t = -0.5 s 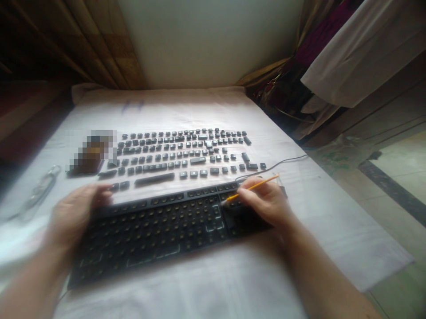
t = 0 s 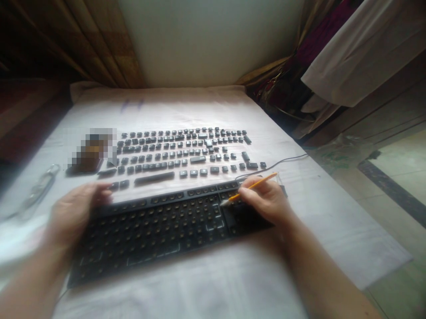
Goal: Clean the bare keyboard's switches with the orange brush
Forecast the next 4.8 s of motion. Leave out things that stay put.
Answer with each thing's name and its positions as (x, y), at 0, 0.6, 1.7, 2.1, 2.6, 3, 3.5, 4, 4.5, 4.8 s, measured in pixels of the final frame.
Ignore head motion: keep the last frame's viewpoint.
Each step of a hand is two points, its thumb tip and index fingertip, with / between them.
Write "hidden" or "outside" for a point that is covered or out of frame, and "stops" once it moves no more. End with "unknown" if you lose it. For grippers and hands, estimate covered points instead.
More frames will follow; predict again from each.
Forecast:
orange cleaning brush: (249, 188) (249, 187) (244, 197) (243, 195) (235, 202) stops
right hand: (240, 188)/(243, 192) (238, 186)/(240, 194) (235, 199)/(229, 201) (234, 197)/(230, 198) (227, 203)/(221, 206) (224, 204)/(218, 206) (225, 205)/(220, 208) (227, 204)/(220, 208) (224, 205)/(219, 209) (227, 201)/(222, 205)

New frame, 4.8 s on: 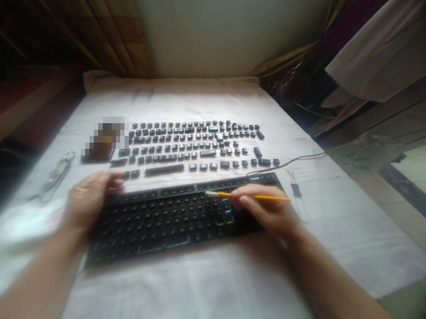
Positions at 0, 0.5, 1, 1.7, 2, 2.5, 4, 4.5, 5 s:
orange cleaning brush: (246, 197) (252, 191) (241, 201) (242, 204) (239, 205) (241, 206) (252, 193) (254, 200) (248, 201)
black keyboard without keycaps: (194, 219) (194, 220) (194, 219) (194, 219) (194, 219) (194, 220) (202, 222) stops
left hand: (111, 170)/(117, 175) (111, 171)/(118, 175) (112, 171)/(118, 175) (111, 171)/(118, 175) (111, 171)/(117, 176) (111, 171)/(118, 175) (121, 174)/(128, 179) stops
right hand: (239, 196)/(233, 200) (239, 193)/(236, 191) (233, 204)/(225, 203) (233, 205)/(224, 207) (232, 207)/(222, 209) (232, 208)/(223, 211) (243, 190)/(240, 198) (243, 196)/(240, 205) (238, 199)/(232, 204)

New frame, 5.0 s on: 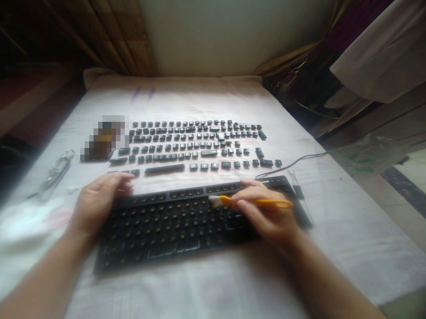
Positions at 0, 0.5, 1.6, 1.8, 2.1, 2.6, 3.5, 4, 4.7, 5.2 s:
orange cleaning brush: (250, 203) (252, 203) (249, 204) (250, 203) (256, 203) (250, 204) (251, 203) (249, 207) (250, 204) (242, 207)
right hand: (240, 200)/(234, 205) (240, 201)/(235, 208) (238, 203)/(231, 210) (240, 202)/(234, 208) (244, 201)/(238, 208) (239, 203)/(233, 208) (240, 201)/(232, 205) (239, 206)/(230, 211) (239, 204)/(231, 208) (234, 206)/(225, 210)

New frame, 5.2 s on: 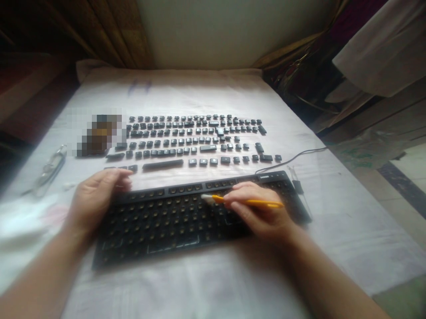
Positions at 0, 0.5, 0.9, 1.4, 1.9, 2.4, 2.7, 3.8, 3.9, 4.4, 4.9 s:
orange cleaning brush: (242, 202) (243, 203) (240, 201) (243, 202) (247, 199) (240, 204) (245, 200) (234, 208) (234, 208) (239, 204) (247, 201)
black keyboard without keycaps: (202, 216) (202, 216) (203, 216) (203, 216) (202, 215) (202, 215) (202, 216) (202, 216) (203, 216) (203, 216) (213, 217)
left hand: (120, 170)/(127, 174) (121, 170)/(127, 174) (120, 170)/(126, 174) (120, 170)/(126, 173) (120, 170)/(126, 174) (121, 170)/(127, 174) (122, 170)/(127, 174) (123, 171)/(127, 174) (122, 171)/(127, 174) (123, 172)/(127, 174) (135, 181)/(138, 176)
right hand: (234, 201)/(225, 205) (235, 202)/(227, 207) (235, 202)/(225, 205) (234, 202)/(226, 208) (238, 199)/(229, 202) (231, 204)/(225, 209) (236, 201)/(226, 204) (228, 208)/(218, 210) (226, 208)/(217, 209) (231, 203)/(221, 208) (234, 199)/(230, 206)

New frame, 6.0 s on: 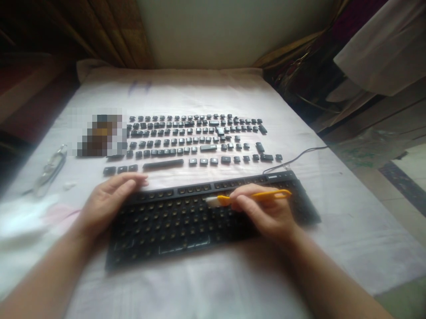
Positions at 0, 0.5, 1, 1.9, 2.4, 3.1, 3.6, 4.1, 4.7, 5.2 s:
orange cleaning brush: (248, 198) (241, 201) (236, 206) stops
right hand: (237, 197)/(232, 203) (231, 201)/(224, 205) (229, 206)/(220, 210) (229, 208)/(219, 210) (226, 207)/(217, 211) (227, 206)/(220, 210) (231, 205)/(223, 209) (228, 208)/(220, 212) (231, 207)/(222, 213) (230, 206)/(221, 209)

